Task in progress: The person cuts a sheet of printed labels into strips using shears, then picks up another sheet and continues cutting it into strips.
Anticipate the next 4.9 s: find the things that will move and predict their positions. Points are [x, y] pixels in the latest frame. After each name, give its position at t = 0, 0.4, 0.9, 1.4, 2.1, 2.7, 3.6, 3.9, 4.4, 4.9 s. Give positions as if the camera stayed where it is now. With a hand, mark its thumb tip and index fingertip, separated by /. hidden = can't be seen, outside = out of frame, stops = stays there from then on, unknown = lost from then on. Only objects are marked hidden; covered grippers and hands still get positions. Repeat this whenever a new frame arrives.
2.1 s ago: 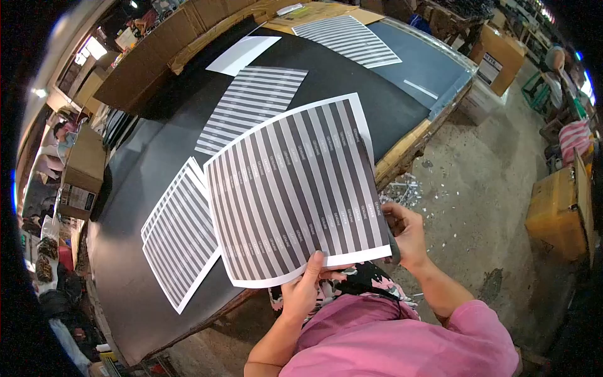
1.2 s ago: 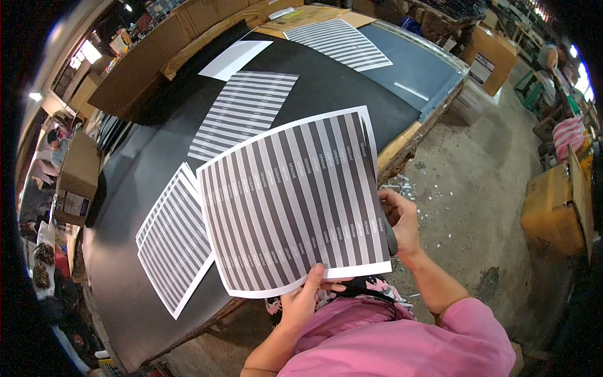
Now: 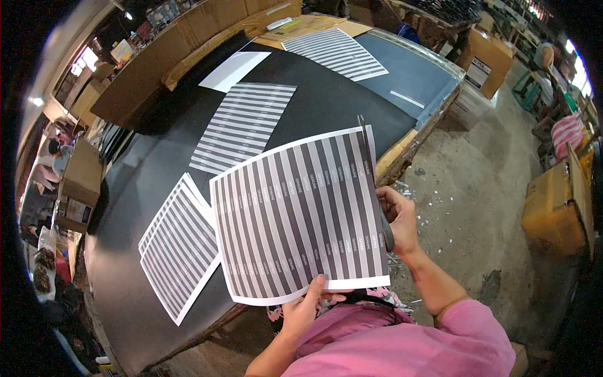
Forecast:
striped label sheet: [298, 217] [298, 218] [290, 239] [274, 244] [277, 265] [260, 160] [253, 171] stops
black-handled shears: [379, 200] [378, 201] [386, 211] [367, 233] [388, 241] [380, 254] [374, 246] stops
left hand: [317, 278]/[325, 273] [319, 280]/[316, 268] [309, 289]/[297, 273] [267, 278]/[264, 266] [251, 292]/[247, 277] [219, 187]/[227, 182] [213, 198]/[220, 189] stops
right hand: [360, 219]/[368, 200] [360, 219]/[366, 201] [372, 229]/[377, 220] [356, 249]/[363, 244] [379, 257]/[381, 248] [368, 285]/[371, 258] [361, 274]/[372, 245] stops

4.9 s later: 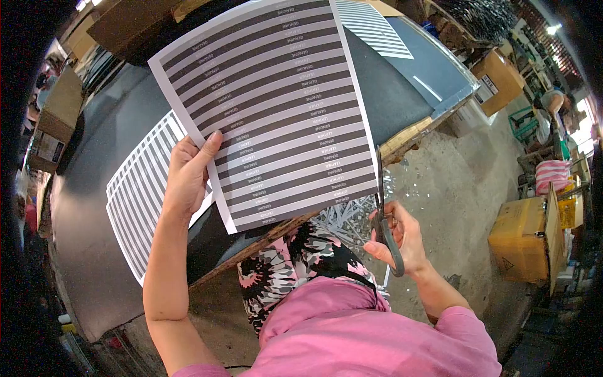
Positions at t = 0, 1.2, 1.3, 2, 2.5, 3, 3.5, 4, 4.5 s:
striped label sheet: [270, 114] [268, 112] [268, 111] [284, 124] [289, 129] [288, 127] [289, 130] [300, 136] [299, 136]
black-handled shears: [383, 217] [381, 213] [381, 213] [382, 210] [391, 205] [390, 203] [389, 202] [394, 192] [394, 192]
left hand: [217, 134]/[223, 128] [217, 133]/[226, 129] [217, 133]/[226, 129] [229, 144]/[234, 142] [238, 147]/[244, 144] [236, 147]/[242, 144] [237, 147]/[243, 145] [246, 153]/[253, 150] [245, 153]/[252, 150]
right hand: [365, 248]/[377, 219] [366, 240]/[378, 220] [365, 241]/[378, 222] [368, 236]/[378, 221] [374, 226]/[383, 212] [372, 224]/[381, 213] [371, 227]/[381, 213] [373, 215]/[385, 189] [373, 217]/[383, 193]

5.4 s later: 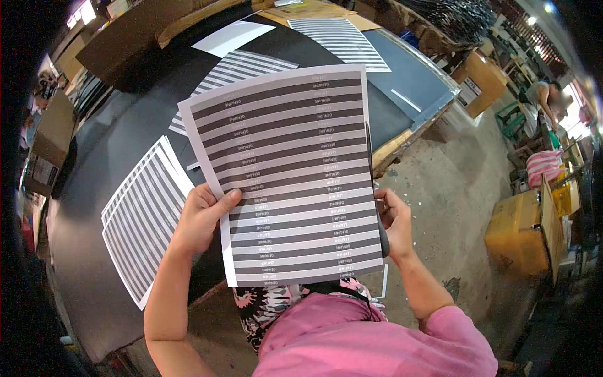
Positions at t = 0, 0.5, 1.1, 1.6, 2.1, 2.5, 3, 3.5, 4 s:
striped label sheet: [288, 177] [286, 174] [285, 174] [291, 181] [292, 185] [293, 187] [295, 189] stops
black-handled shears: [377, 205] [376, 200] [375, 201] [377, 191] [378, 180] [379, 179] [377, 180] [379, 166] [378, 165]
right hand: [358, 218]/[368, 200] [354, 213]/[366, 191] [355, 213]/[365, 196] [355, 207]/[364, 185] [354, 198]/[364, 173] [354, 196]/[365, 173] [355, 195]/[363, 176] [358, 182]/[369, 160] [358, 181]/[369, 163]

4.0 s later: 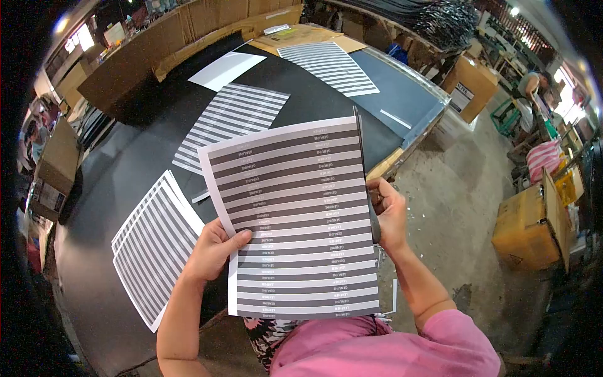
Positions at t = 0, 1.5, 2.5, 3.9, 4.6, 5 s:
striped label sheet: [295, 219] [253, 146] [249, 178] [251, 179] [251, 180] [255, 186]
black-handled shears: [367, 188] [387, 209] [368, 253] [367, 245] stops
left hand: [251, 233]/[253, 220] [202, 207]/[196, 195] [183, 197]/[186, 192] [187, 194]/[191, 193] [187, 196]/[192, 191] [205, 207]/[200, 197]
right hand: [350, 205]/[360, 187] [368, 229]/[379, 213] [356, 279]/[364, 258] [355, 269]/[365, 253] stops

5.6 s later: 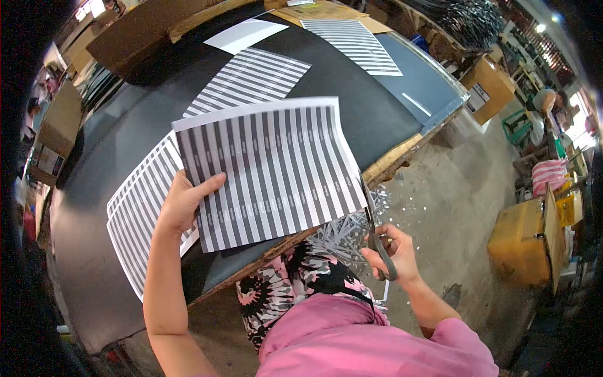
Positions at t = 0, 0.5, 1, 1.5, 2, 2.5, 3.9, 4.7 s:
striped label sheet: [269, 172] [283, 170] [286, 163] [285, 162] [285, 164] [292, 175] [296, 185] [296, 184]
black-handled shears: [373, 232] [384, 221] [388, 216] [386, 216] [386, 219] [391, 205] [396, 209] [394, 189]
left hand: [221, 176]/[212, 168] [224, 175]/[218, 165] [223, 174]/[219, 165] [223, 173]/[219, 166] [222, 174]/[216, 166] [230, 183]/[224, 168] [238, 190]/[231, 171] [237, 188]/[231, 172]
right hand: [363, 251]/[371, 240] [366, 243]/[374, 228] [370, 239]/[378, 224] [370, 237]/[377, 225] [366, 237]/[375, 224] [370, 233]/[380, 208] [372, 211]/[382, 192] [370, 207]/[380, 190]

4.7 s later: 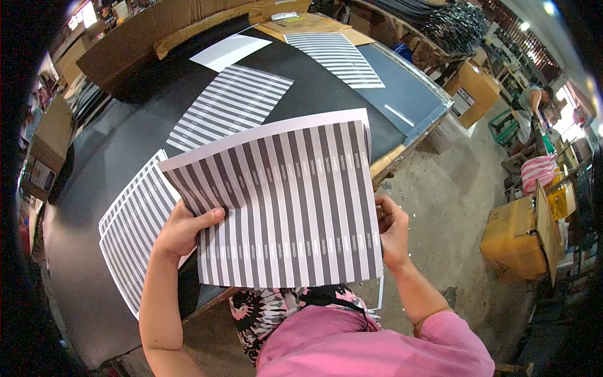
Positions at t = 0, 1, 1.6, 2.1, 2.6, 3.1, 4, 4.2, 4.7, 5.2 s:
striped label sheet: [280, 203] [289, 174] [254, 159] [226, 153] [230, 170] [229, 170] [231, 170] [238, 175] stops
black-handled shears: [377, 203] [383, 182] [344, 186] [357, 251] [351, 250] [349, 250] [348, 250] [348, 248] [348, 235] [346, 235]
left hand: [223, 209]/[217, 192] [189, 187]/[207, 184] [221, 206]/[218, 187] [196, 186]/[194, 173] [201, 190]/[198, 174] [201, 189]/[197, 174] [204, 189]/[201, 177] [210, 195]/[207, 181] stops
right hand: [353, 222]/[363, 204] [361, 201]/[374, 184] [319, 217]/[335, 189] [346, 279]/[353, 260] [339, 280]/[348, 255] [340, 276]/[345, 255] [338, 276]/[346, 260] [338, 275]/[346, 259] [335, 265]/[342, 245] [334, 262]/[340, 245]

